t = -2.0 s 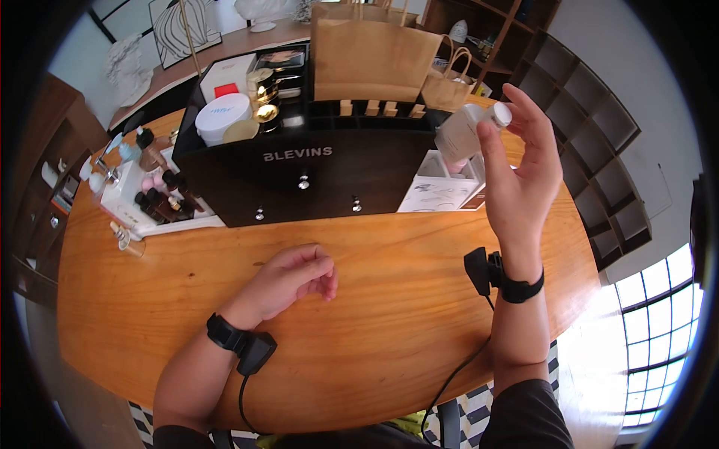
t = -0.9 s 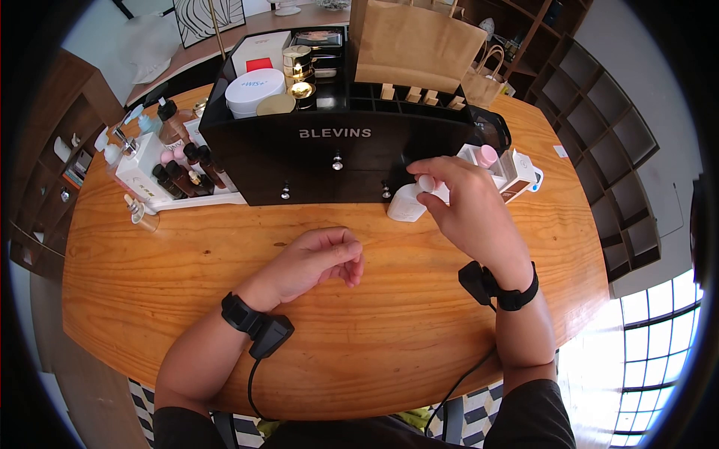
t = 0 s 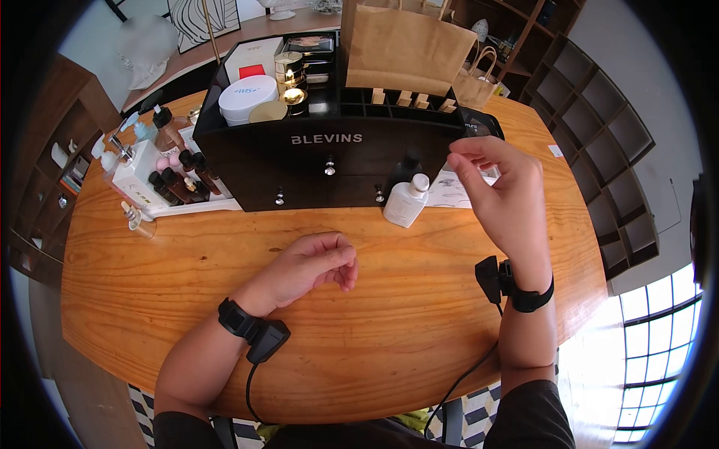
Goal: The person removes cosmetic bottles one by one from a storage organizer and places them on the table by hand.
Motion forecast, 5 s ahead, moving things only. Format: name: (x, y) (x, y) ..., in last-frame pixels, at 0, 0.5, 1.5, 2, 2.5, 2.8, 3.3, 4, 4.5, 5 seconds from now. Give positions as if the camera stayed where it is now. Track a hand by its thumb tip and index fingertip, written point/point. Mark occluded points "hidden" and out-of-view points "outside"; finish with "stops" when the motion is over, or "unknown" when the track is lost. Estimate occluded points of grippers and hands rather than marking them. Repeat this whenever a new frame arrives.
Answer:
frosted squeeze bottle with pink cap: hidden hidden (510, 123) (387, 229) (362, 246) (363, 250) (367, 257) stops
right hand: (458, 158)/(459, 151) (485, 150)/(490, 131) (522, 116)/(532, 106) (392, 210)/(400, 197) (364, 239)/(383, 223) (492, 147)/(489, 144) (492, 169)/(484, 163) (483, 169)/(480, 159) (480, 164)/(482, 161) (487, 152)/(491, 152)

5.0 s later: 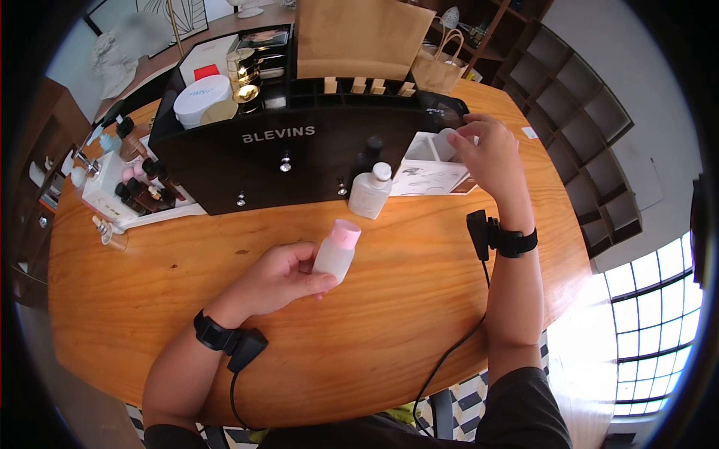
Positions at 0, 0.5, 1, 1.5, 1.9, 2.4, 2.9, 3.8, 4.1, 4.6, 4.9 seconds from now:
frosted squeeze bottle with pink cap: (336, 253) (336, 255) (336, 254) (335, 252) (331, 244) (298, 229) (286, 217) (309, 206) (326, 207) stops
frosted squeeze bottle with pink cap: (447, 145) (445, 152) (345, 259) (345, 259) (345, 259) (345, 259) (345, 259) (345, 259) (331, 260) (329, 269) (348, 239)
left hand: (336, 280)/(338, 270) (335, 285)/(338, 274) (336, 288)/(341, 265) (334, 285)/(342, 268) (329, 273)/(336, 261) (287, 235)/(277, 236) (281, 216)/(277, 203) (311, 221)/(297, 211) (309, 223)/(300, 214) (310, 227)/(300, 218) (310, 227)/(301, 222)
right hand: (454, 136)/(459, 135) (471, 132)/(476, 133) (403, 198)/(406, 198) (375, 231)/(371, 217) (377, 231)/(365, 202) (407, 204)/(402, 178) (409, 198)/(407, 177) (372, 262)/(355, 238) (359, 281)/(337, 251) (345, 267)/(342, 261) (353, 242)/(362, 223)

